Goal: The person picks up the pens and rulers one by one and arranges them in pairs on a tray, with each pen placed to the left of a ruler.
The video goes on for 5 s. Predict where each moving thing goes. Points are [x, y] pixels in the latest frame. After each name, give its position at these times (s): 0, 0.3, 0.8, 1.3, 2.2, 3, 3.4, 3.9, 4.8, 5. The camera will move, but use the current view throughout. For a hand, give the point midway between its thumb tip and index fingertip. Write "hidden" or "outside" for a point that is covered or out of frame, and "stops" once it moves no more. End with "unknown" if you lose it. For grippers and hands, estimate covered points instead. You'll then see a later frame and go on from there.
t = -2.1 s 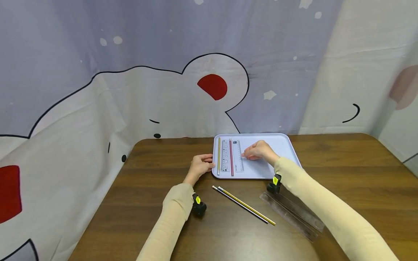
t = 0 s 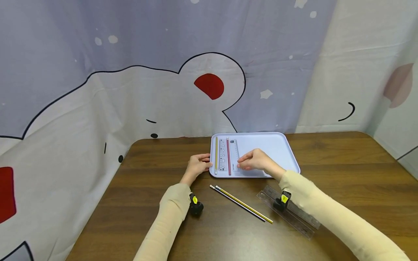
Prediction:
right hand: [235, 163] [235, 166] [235, 172] [233, 178] [232, 188] [231, 193] [232, 195] [234, 195] stops

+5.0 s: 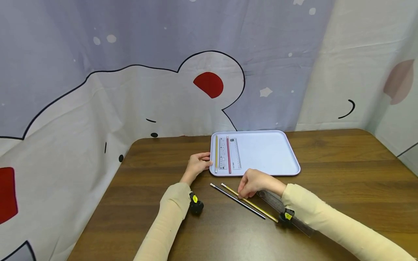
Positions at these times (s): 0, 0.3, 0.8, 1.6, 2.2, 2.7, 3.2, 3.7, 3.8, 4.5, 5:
yellow pencil: [250, 202] [250, 203] [250, 202] [251, 200] [253, 196] [254, 189] [253, 186] [251, 182] [251, 182] [248, 177] [247, 174]
right hand: [237, 195] [237, 195] [237, 194] [238, 190] [240, 186] [242, 180] [242, 176] [240, 172] [240, 172] [238, 168] [238, 163]

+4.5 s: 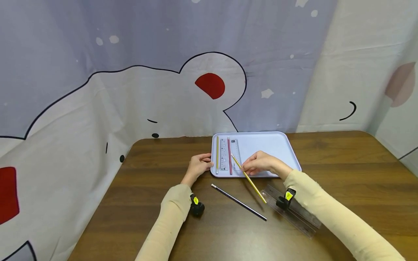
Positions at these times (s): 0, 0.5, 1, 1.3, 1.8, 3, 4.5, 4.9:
yellow pencil: [249, 178] [248, 175] [246, 171] [245, 169] [243, 166] [243, 160] [244, 156] [244, 156]
right hand: [239, 169] [239, 165] [239, 161] [239, 159] [238, 156] [238, 151] stops

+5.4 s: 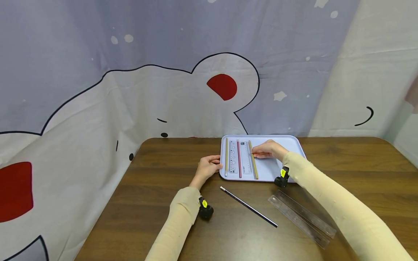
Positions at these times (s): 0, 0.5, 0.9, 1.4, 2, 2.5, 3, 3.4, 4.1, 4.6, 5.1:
right hand: [249, 151] [248, 151] [248, 151] [248, 153] [248, 152] [249, 151] [249, 152] [249, 153] [252, 156] [255, 159] [259, 163]

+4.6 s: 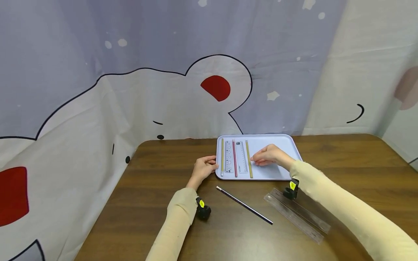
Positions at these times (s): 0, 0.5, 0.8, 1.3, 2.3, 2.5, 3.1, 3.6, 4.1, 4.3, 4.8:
right hand: [250, 158] [254, 162] [254, 165] [257, 169] [267, 176] [269, 178] [274, 186] [278, 189] [281, 193] [282, 194] [285, 196]

